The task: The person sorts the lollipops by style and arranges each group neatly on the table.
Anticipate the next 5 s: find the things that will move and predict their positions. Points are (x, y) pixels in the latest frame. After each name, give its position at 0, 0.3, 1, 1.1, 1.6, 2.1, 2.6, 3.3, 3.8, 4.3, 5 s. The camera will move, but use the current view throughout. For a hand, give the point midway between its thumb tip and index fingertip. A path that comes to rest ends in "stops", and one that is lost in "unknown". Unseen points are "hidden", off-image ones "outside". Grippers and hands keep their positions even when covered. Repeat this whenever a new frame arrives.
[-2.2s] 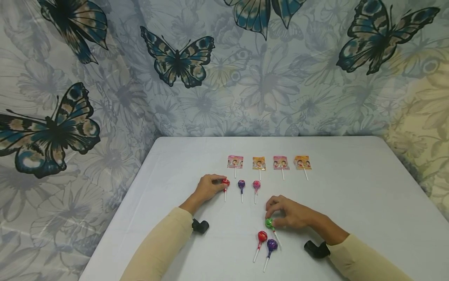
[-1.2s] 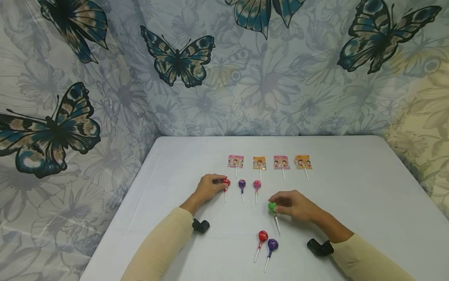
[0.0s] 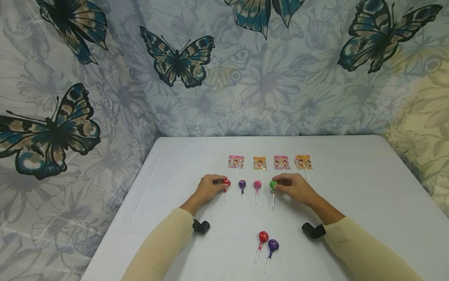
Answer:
right hand: (280, 185) (279, 184) (279, 185) (279, 185) (278, 185) (278, 185) (278, 184) (282, 184) (284, 187) (275, 205) (270, 223)

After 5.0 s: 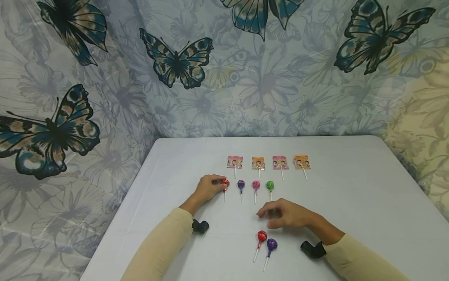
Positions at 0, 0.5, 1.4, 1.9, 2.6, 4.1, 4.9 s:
red round lollipop: (261, 239) (261, 239) (260, 227) (262, 216) (267, 208) (286, 187) (285, 187)
right hand: (269, 222) (267, 231) (267, 226) (269, 216) (270, 206) (292, 183) (290, 184)

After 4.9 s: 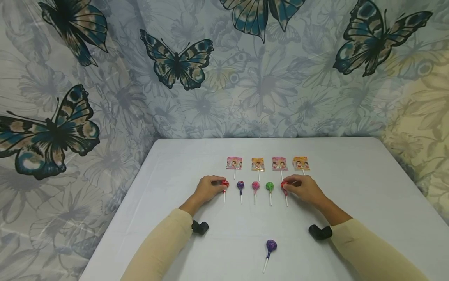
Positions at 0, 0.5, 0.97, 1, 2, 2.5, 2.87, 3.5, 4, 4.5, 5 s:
purple round lollipop: (271, 248) (271, 248) (271, 248) (271, 248) (271, 248) (271, 248) (271, 248) (271, 248) (270, 248) (270, 233) (274, 220)
right hand: (290, 185) (290, 185) (290, 185) (290, 185) (294, 184) (290, 192) (284, 207) (276, 233) (277, 247) (276, 233) (278, 217)

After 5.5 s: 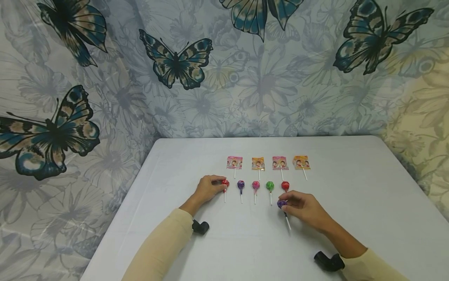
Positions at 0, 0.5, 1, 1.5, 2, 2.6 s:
purple round lollipop: (283, 207) (295, 192) (303, 186) (301, 186) stops
right hand: (287, 205) (299, 191) (308, 183) stops

